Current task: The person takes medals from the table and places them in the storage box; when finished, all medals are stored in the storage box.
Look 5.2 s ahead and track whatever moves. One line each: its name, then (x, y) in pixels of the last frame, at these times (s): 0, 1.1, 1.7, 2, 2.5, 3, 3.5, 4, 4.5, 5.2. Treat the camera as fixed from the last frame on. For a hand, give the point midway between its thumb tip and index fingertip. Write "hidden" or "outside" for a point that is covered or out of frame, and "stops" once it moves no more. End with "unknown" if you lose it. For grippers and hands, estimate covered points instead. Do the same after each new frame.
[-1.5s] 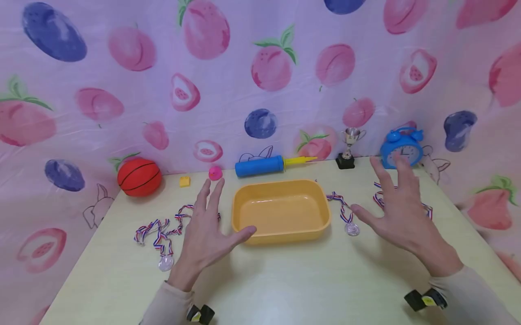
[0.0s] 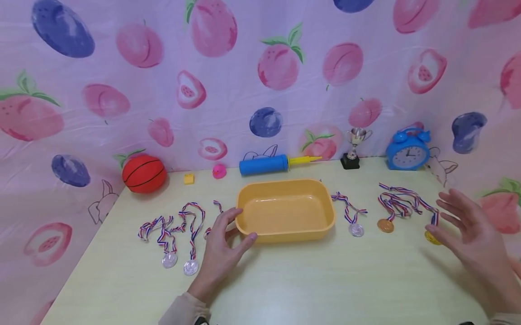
gold medal with striped ribbon: (431, 237) (431, 237) (431, 237) (433, 238) (434, 237) (441, 230) (439, 231) (435, 224) (431, 207) (436, 164)
right hand: (424, 205) (424, 225) (419, 233) (419, 232) (419, 231) (425, 225) (423, 226) (421, 219) (419, 204) (422, 164)

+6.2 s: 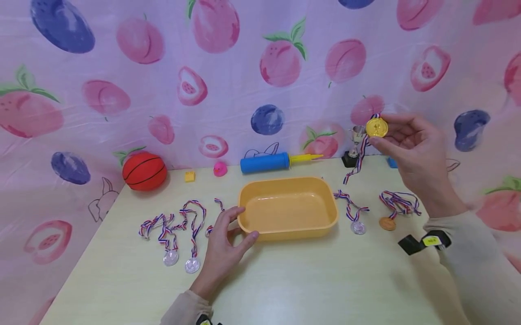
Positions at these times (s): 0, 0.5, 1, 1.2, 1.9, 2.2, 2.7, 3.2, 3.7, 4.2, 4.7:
gold medal with striped ribbon: (377, 128) (332, 128) (299, 141) (290, 145) (272, 173) (271, 182) (266, 191) (260, 193) (258, 218) (253, 225) (253, 225)
right hand: (370, 132) (327, 132) (296, 144) (287, 149) (272, 174) (270, 181) (265, 190) (259, 192) (260, 205) (267, 195) (274, 187)

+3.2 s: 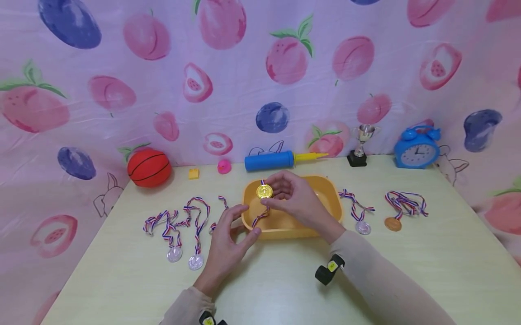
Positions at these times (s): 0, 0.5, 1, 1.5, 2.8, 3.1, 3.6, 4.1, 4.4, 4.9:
gold medal with striped ribbon: (265, 191) (262, 216) (257, 223) stops
right hand: (264, 190) (264, 203) (272, 194) (279, 185) (349, 164) (368, 169) (389, 178) (396, 195) (398, 204) (395, 212)

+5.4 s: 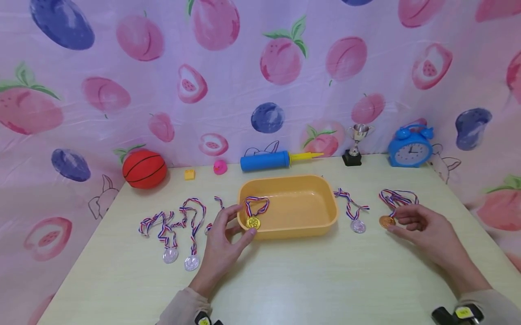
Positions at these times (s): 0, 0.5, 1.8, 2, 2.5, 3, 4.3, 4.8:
bronze medal with striped ribbon: (388, 222) (387, 221) (392, 221) (391, 221) (393, 217) (395, 214) (396, 152) (392, 118)
right hand: (381, 214) (376, 215) (378, 215) (379, 214) (381, 210) (385, 207) (386, 152) (382, 121)

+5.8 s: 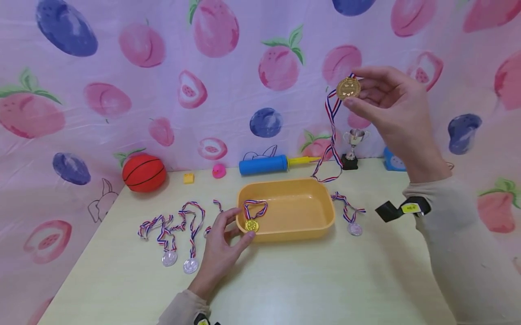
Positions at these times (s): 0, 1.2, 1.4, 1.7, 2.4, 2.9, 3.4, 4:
bronze medal with striped ribbon: (348, 89) (292, 146) (284, 151) (275, 159) (271, 178) (269, 192) (268, 203) (269, 220)
right hand: (344, 94) (291, 147) (284, 153) (276, 160) (272, 176) (270, 189) (269, 199) (269, 213)

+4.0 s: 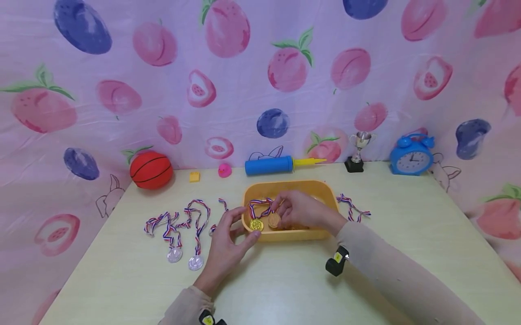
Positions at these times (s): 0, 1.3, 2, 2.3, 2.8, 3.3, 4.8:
right hand: (274, 213) (288, 190) (322, 169) (342, 163) (363, 174) (368, 195) (350, 222)

